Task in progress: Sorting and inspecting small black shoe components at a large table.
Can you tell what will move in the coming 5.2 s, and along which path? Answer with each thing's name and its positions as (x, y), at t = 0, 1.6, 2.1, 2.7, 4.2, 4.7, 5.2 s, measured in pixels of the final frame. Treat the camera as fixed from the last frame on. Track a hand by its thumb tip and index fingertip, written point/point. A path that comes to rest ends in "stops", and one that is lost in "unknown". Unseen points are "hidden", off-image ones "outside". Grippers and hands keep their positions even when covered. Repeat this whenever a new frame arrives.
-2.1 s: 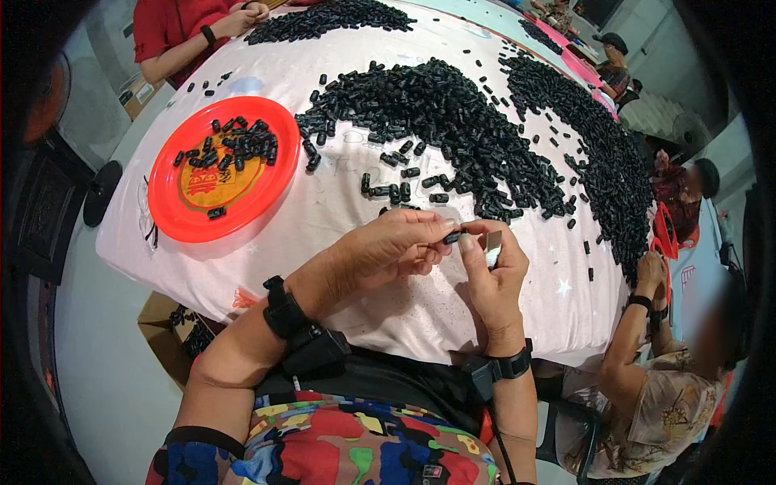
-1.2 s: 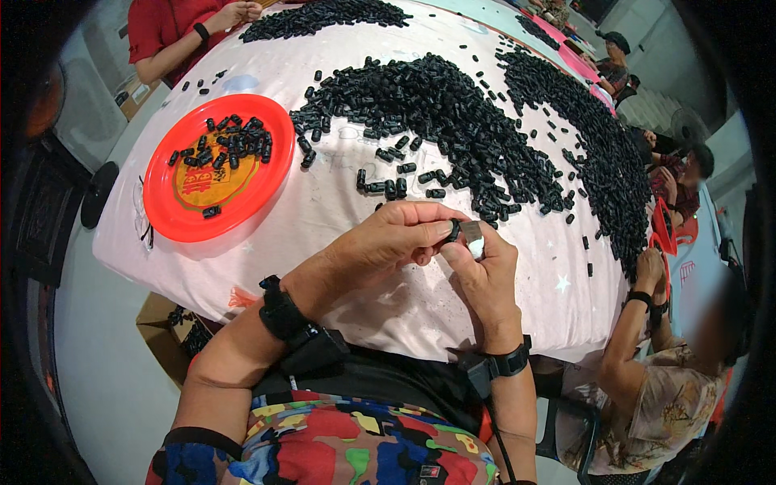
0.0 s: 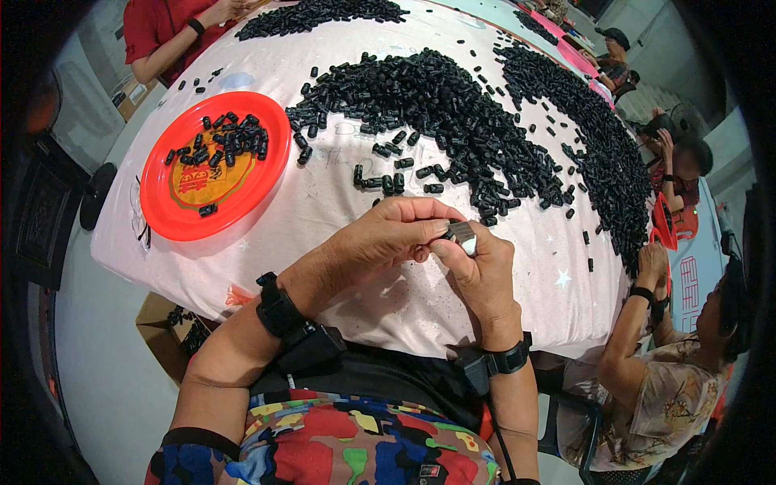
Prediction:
small metal blade: (464, 236) (483, 242) (482, 240) (466, 234) (463, 238) (460, 241) (489, 236)
right hand: (432, 245)/(446, 235) (457, 234)/(462, 221) (451, 231)/(458, 227) (434, 241)/(446, 230) (431, 245)/(444, 232) (429, 247)/(439, 242) (455, 233)/(458, 219)

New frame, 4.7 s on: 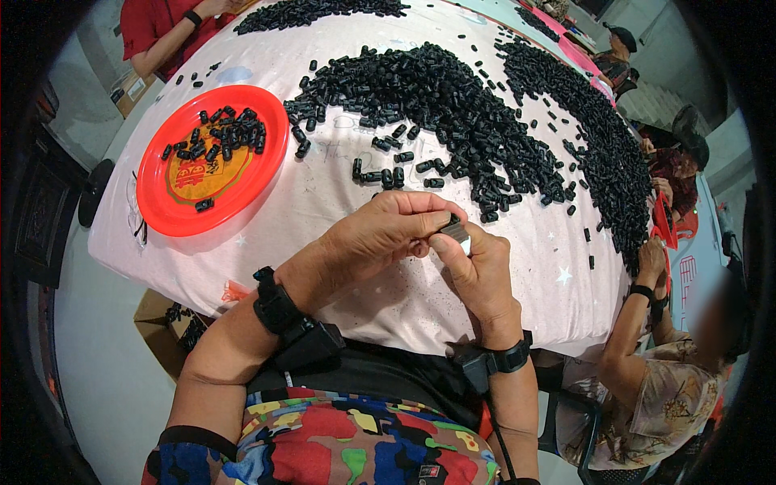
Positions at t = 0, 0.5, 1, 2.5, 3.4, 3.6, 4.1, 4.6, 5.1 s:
small metal blade: (460, 236) (490, 232) (498, 230) (470, 230) (476, 230) (479, 226) (478, 223) (473, 230) (467, 235)
small black shoe component: (450, 223) (444, 233) (455, 208) (453, 224) (263, 102) (232, 128) (169, 194) stops
small black shoe component: hidden hidden hidden hidden (403, 251) (403, 251) (410, 227) (433, 210) (445, 230)
left hand: (450, 215)/(464, 217) (448, 216)/(459, 215) (447, 203)/(459, 200) (448, 218)/(463, 218) (254, 98)/(271, 97) (244, 83)/(266, 84) (403, 232)/(401, 222) (432, 199)/(445, 196) (445, 216)/(462, 213)
right hand: (428, 242)/(438, 237) (455, 228)/(458, 214) (467, 218)/(467, 211) (438, 237)/(446, 237) (452, 227)/(454, 233) (457, 222)/(455, 227) (455, 219)/(455, 225) (440, 236)/(450, 231) (430, 247)/(442, 233)

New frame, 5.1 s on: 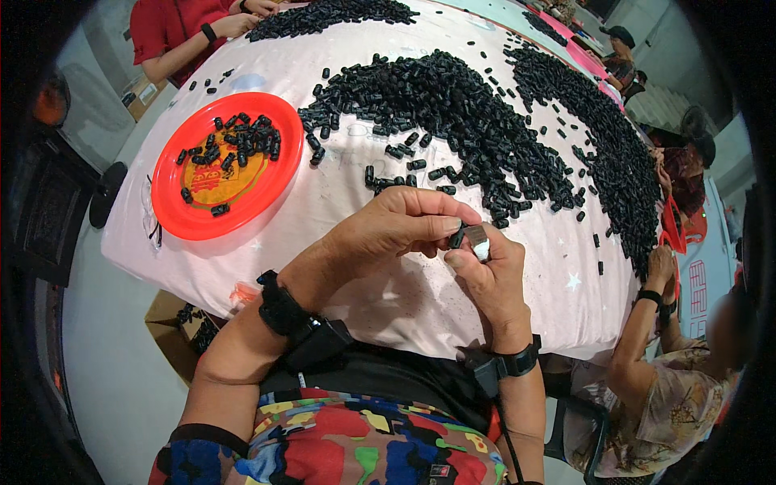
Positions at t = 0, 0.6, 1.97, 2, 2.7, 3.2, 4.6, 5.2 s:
small metal blade: (479, 241) (476, 243) (498, 251) (500, 250) (478, 240) (472, 242) (496, 247) (496, 246)
small black shoe component: (457, 236) (455, 239) (460, 231) (460, 230) (463, 233) (467, 228) (458, 230) (463, 221)
right hand: (443, 252)/(454, 239) (440, 254)/(452, 243) (455, 248)/(471, 223) (455, 247)/(471, 224) (441, 248)/(460, 244) (441, 248)/(460, 247) (468, 238)/(471, 220) (459, 237)/(471, 229)

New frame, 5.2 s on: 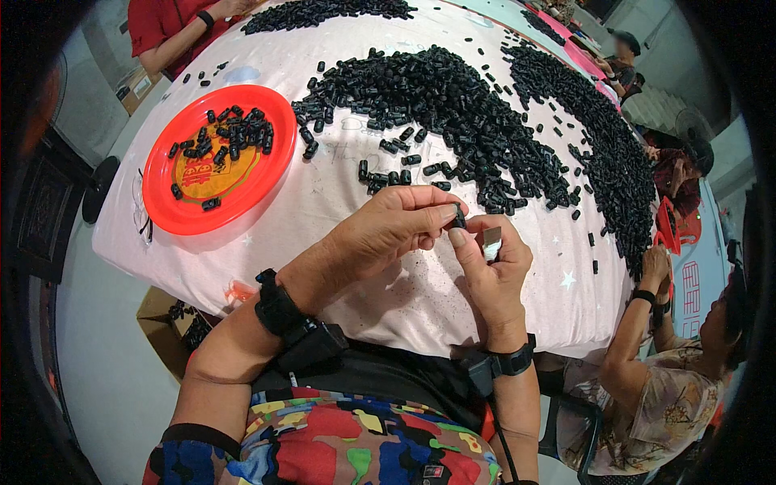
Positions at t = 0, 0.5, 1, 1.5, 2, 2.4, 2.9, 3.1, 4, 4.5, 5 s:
small metal blade: (491, 242) (477, 233) (475, 234) (474, 234) (472, 234) (471, 233) (472, 235) (472, 236) (498, 241) (491, 242) (473, 235)
left hand: (454, 212)/(462, 210) (458, 216)/(473, 221) (460, 221)/(475, 221) (457, 222)/(471, 223) (456, 219)/(466, 225) (455, 221)/(468, 224) (459, 225)/(469, 230) (459, 222)/(469, 230) (457, 214)/(463, 215) stops
right hand: (454, 233)/(466, 225) (445, 241)/(455, 233) (440, 242)/(456, 233) (439, 243)/(458, 234) (438, 242)/(455, 235) (439, 239)/(450, 233) (440, 242)/(446, 237) (441, 241)/(446, 235) (459, 232)/(470, 225) (451, 237)/(464, 234) (438, 242)/(453, 231)

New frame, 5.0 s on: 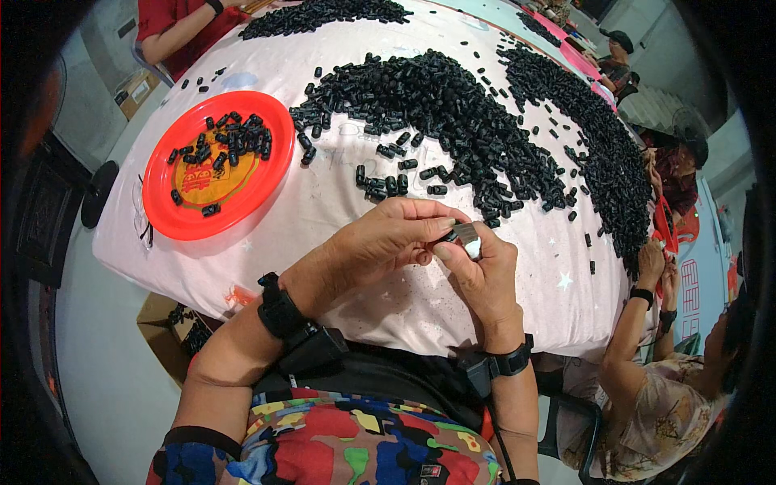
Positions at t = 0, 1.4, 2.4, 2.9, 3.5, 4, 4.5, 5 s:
small metal blade: (469, 239) (491, 243) (472, 244) (464, 241) (494, 243) (511, 236) (484, 242) (475, 240)
small black shoe component: (450, 235) (454, 230) (453, 237) (458, 226) (455, 230) (465, 221) (460, 226) (461, 231)
right hand: (435, 246)/(450, 236) (454, 238)/(465, 225) (436, 248)/(451, 235) (434, 244)/(448, 237) (460, 235)/(469, 225) (481, 223)/(479, 220) (447, 243)/(464, 242) (441, 245)/(457, 242)

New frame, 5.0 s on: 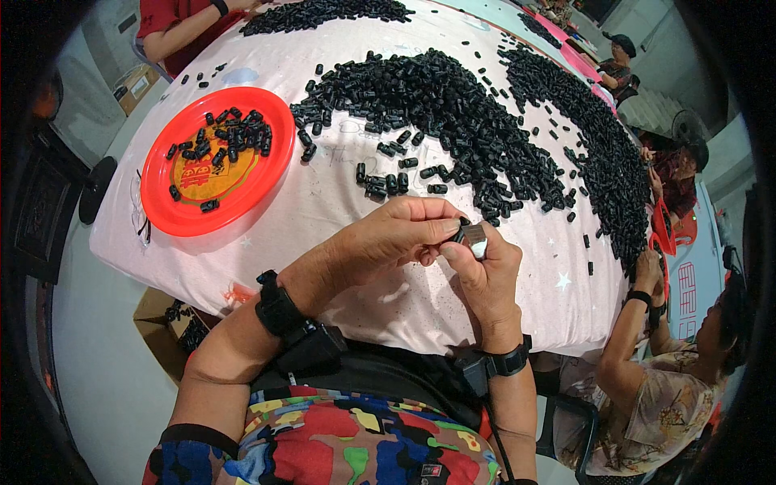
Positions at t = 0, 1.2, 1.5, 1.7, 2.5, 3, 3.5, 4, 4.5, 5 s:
small metal blade: (475, 239) (476, 248) (490, 244) (503, 239) (493, 260) (482, 265) (501, 256) (500, 248) stops
small black shoe component: (461, 229) (456, 231) (451, 237) (462, 226) (454, 226) (446, 228) (361, 123) hidden hidden hidden
small black shoe component: hidden hidden hidden hidden hidden hidden (407, 220) (407, 220) (430, 212) (452, 229)
left hand: (457, 224)/(468, 229) (455, 226)/(461, 236) (450, 225)/(452, 243) (456, 219)/(466, 226) (454, 210)/(463, 217) (450, 207)/(456, 215) (350, 106)/(368, 113) (400, 167)/(406, 169) (425, 220)/(426, 212) (452, 220)/(457, 231)
right hand: (441, 243)/(456, 240) (443, 244)/(454, 244) (461, 236)/(462, 221) (472, 224)/(473, 215) (450, 242)/(466, 224) (445, 244)/(457, 223) (469, 235)/(474, 232) (471, 231)/(476, 230) (466, 229)/(472, 223) (449, 243)/(462, 218)

